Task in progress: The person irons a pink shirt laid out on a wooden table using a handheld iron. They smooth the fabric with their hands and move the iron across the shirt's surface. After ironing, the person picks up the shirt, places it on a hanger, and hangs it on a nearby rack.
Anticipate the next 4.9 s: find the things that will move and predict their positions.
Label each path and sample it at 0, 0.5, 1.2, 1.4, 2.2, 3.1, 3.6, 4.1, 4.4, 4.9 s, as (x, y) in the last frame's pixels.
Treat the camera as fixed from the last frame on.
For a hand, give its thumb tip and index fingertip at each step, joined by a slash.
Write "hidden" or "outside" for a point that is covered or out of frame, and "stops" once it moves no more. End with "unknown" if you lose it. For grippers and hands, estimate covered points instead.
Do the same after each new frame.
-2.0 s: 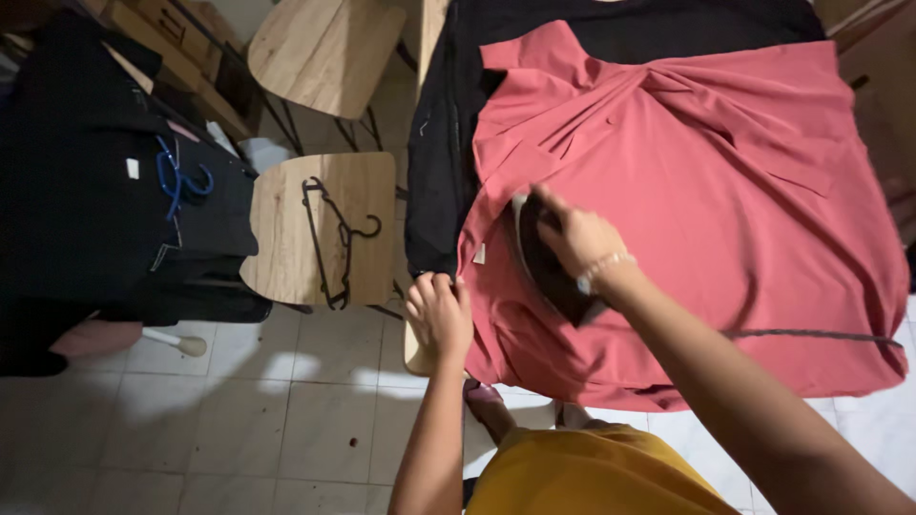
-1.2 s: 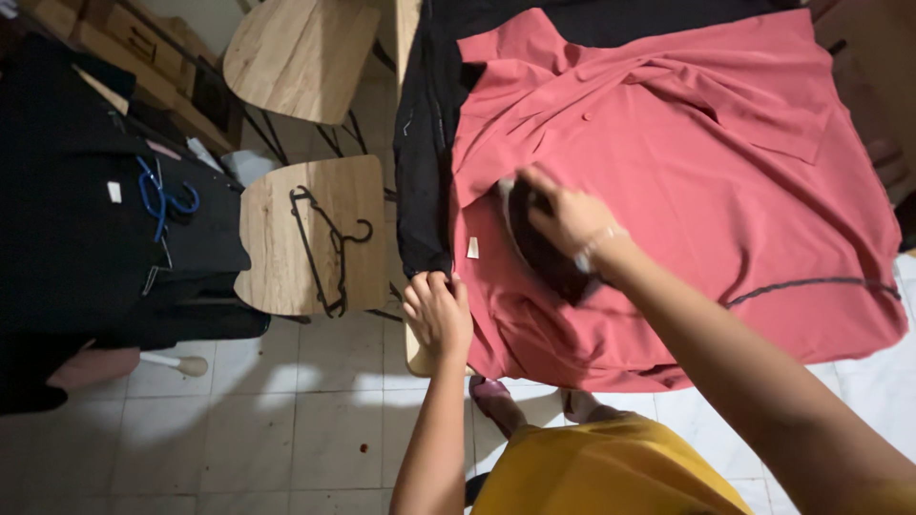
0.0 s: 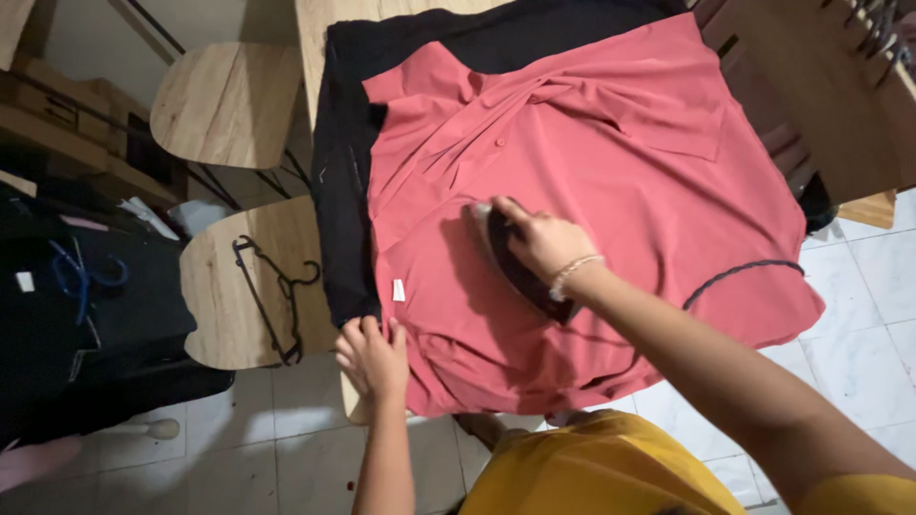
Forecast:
black clothes iron: (525, 262) (657, 199) (661, 233) (638, 259) (587, 148) (595, 223) (589, 256) (541, 173) (528, 147) (520, 185)
right hand: (514, 238)/(498, 198) (658, 168)/(656, 123) (657, 208)/(653, 155) (634, 239)/(625, 188) (577, 117)/(576, 71) (589, 196)/(589, 148) (581, 235)/(576, 186) (528, 146)/(523, 103) (511, 120)/(505, 76) (501, 163)/(489, 116)

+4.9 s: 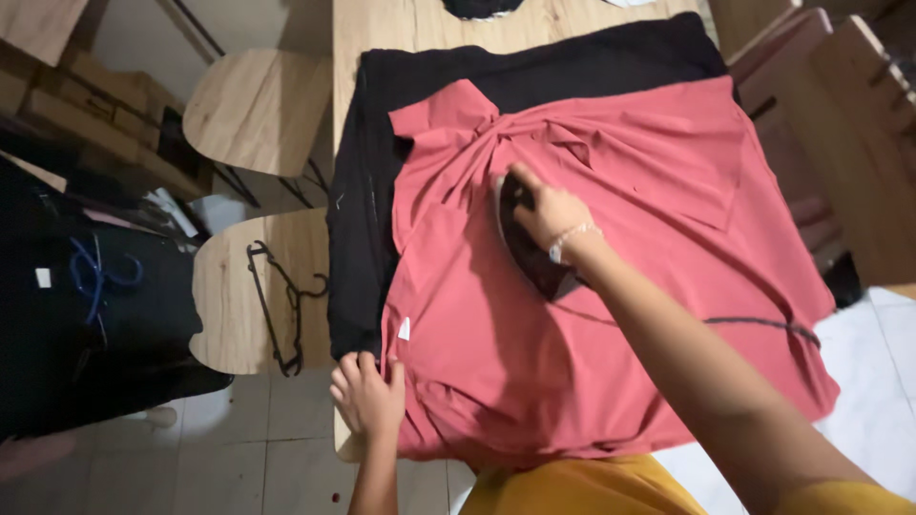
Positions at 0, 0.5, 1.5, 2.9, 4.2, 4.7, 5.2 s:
black clothes iron: (537, 236) (545, 349) (473, 223) (601, 193) (672, 307) (671, 192) (664, 153)
left hand: (394, 358)/(373, 361) (398, 351)/(384, 355) (401, 348)/(387, 354) (407, 347)/(393, 354) (410, 337)/(393, 342) (418, 345)/(393, 350) (412, 350)/(390, 354)
right hand: (519, 212)/(513, 164) (532, 334)/(517, 282) (451, 194)/(442, 152) (592, 162)/(592, 117) (674, 286)/(679, 238) (669, 167)/(668, 120) (659, 123)/(659, 74)

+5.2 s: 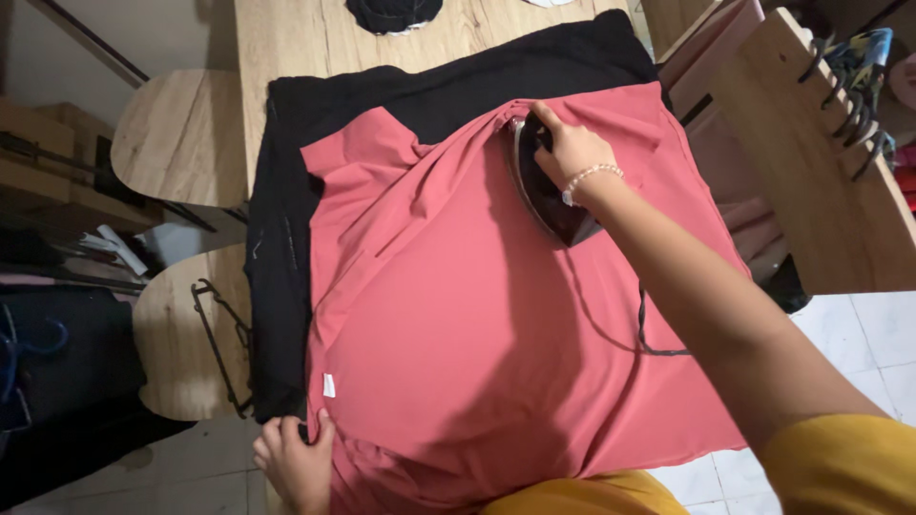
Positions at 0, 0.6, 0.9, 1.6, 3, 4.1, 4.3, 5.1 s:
black clothes iron: (552, 183) (661, 215) (665, 270) (476, 375) (805, 195) (850, 148) (898, 209) outside
left hand: (323, 413)/(298, 422) (320, 409)/(295, 417) (320, 406)/(294, 415) (335, 407)/(318, 411) (472, 319)/(448, 295) (515, 282)/(494, 246) (514, 286)/(492, 251) (520, 299)/(498, 261)
right hand: (542, 154)/(536, 103) (656, 187)/(660, 136) (653, 235)/(660, 182) (457, 351)/(443, 298) (823, 188)/(804, 162) (883, 148)/(896, 119) (915, 209)/outside outside

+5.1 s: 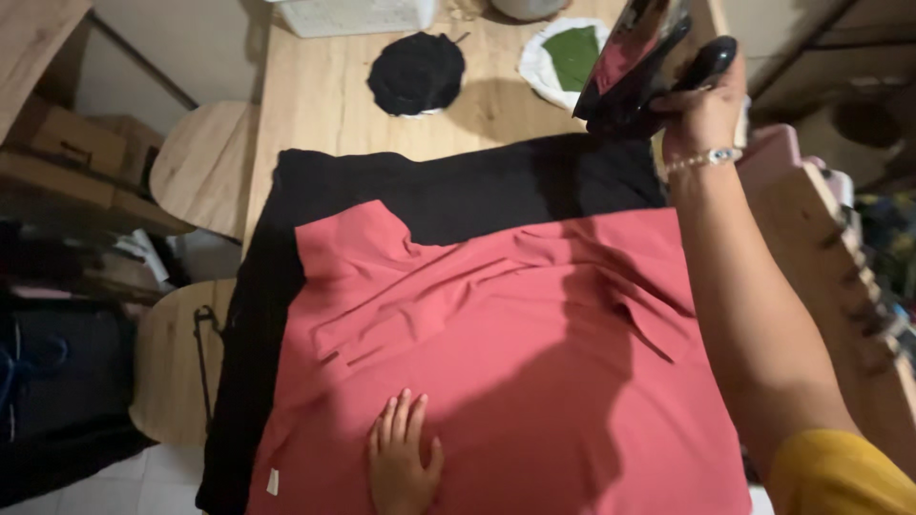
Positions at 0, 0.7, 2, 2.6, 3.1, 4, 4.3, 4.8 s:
black clothes iron: (644, 72) (596, 75) (577, 101) stops
pink shirt: (494, 372) (494, 372) (501, 437) (542, 448) (565, 504) outside outside outside
left hand: (436, 440)/(420, 396) (437, 456)/(420, 406) outside outside outside outside outside (256, 282)/(257, 283)
right hand: (670, 87)/(707, 46) (614, 96)/(638, 69) (579, 378)/(595, 357) (416, 422)/(417, 376) outside/(566, 507) outside outside (674, 232)/(675, 230)

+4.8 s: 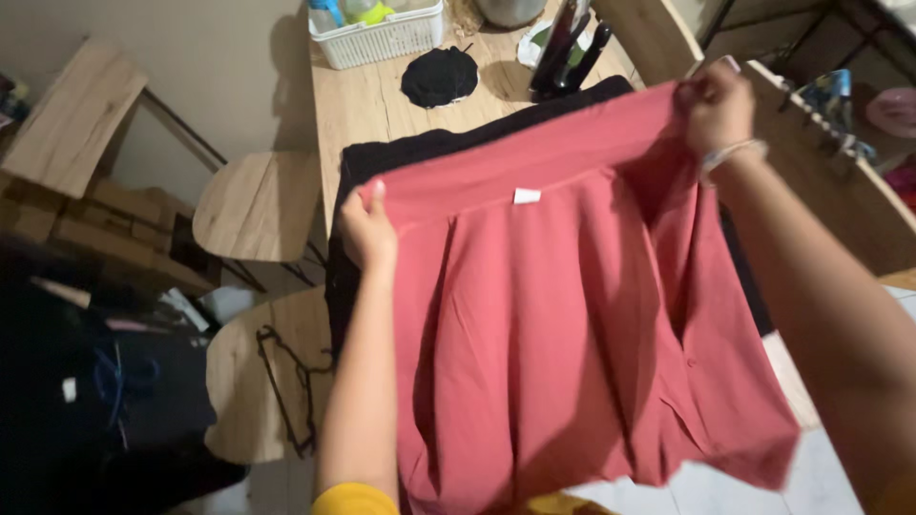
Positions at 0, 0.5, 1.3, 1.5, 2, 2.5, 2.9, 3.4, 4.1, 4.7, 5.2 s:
black clothes iron: (568, 54) (568, 54) (568, 54) (568, 54) (568, 54) (568, 54) (568, 54) (603, 19) (548, 115) (520, 196) (454, 211)
left hand: (378, 181)/(374, 190) (406, 204)/(399, 208) (454, 199)/(461, 186) (466, 201)/(469, 184) (407, 219)/(399, 193) (450, 216)/(444, 201) (445, 211)/(424, 188) (450, 216)/(428, 193) (447, 212)/(415, 193) (369, 282)/(355, 269) (363, 310)/(342, 322)
right hand: (688, 85)/(688, 83) (622, 145)/(622, 145) (534, 180)/(528, 172) (505, 202)/(500, 193) (619, 152)/(624, 115) (605, 162)/(602, 165) (624, 147)/(637, 110) (627, 24)/(644, 1) (558, 83)/(541, 71) (525, 185)/(513, 167) (440, 209)/(442, 192)

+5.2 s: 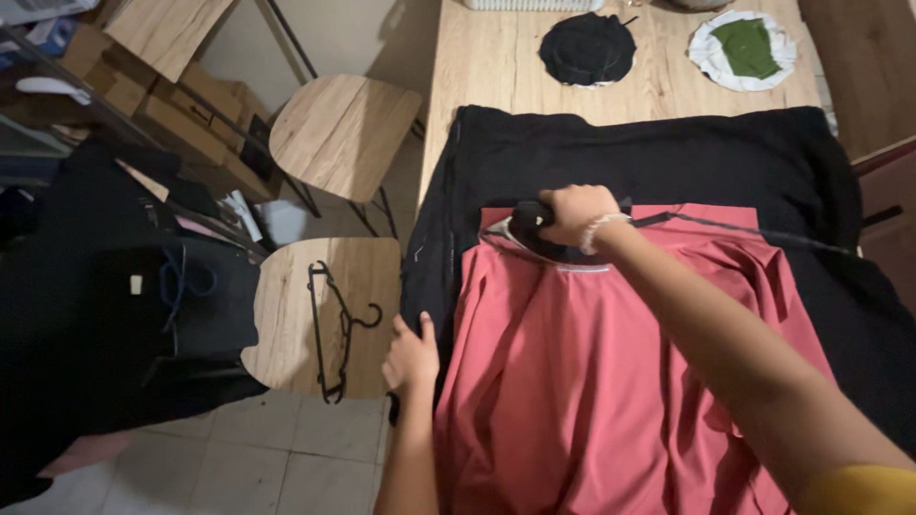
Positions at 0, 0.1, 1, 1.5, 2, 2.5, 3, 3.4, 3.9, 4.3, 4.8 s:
black clothes iron: (551, 233) (533, 231) (513, 230) (512, 230) (511, 224) (511, 219) (519, 214) (529, 215) (646, 229) (821, 232) (908, 219)
left hand: (424, 315)/(396, 319) (424, 316)/(397, 320) (429, 319)/(401, 303) (429, 318)/(401, 304) (428, 319)/(400, 307) (428, 319)/(400, 307) (427, 320)/(399, 306) (428, 319)/(399, 305) (431, 333)/(393, 317) (569, 397)/(554, 366) (614, 422)/(604, 382)
right hand: (544, 232)/(548, 211) (527, 227)/(533, 209) (523, 218)/(531, 214) (525, 220)/(530, 211) (525, 214)/(531, 207) (527, 213)/(531, 204) (527, 208)/(533, 200) (533, 206)/(539, 199) (616, 217)/(618, 206) (735, 219)/(739, 201) (779, 210)/(785, 198)

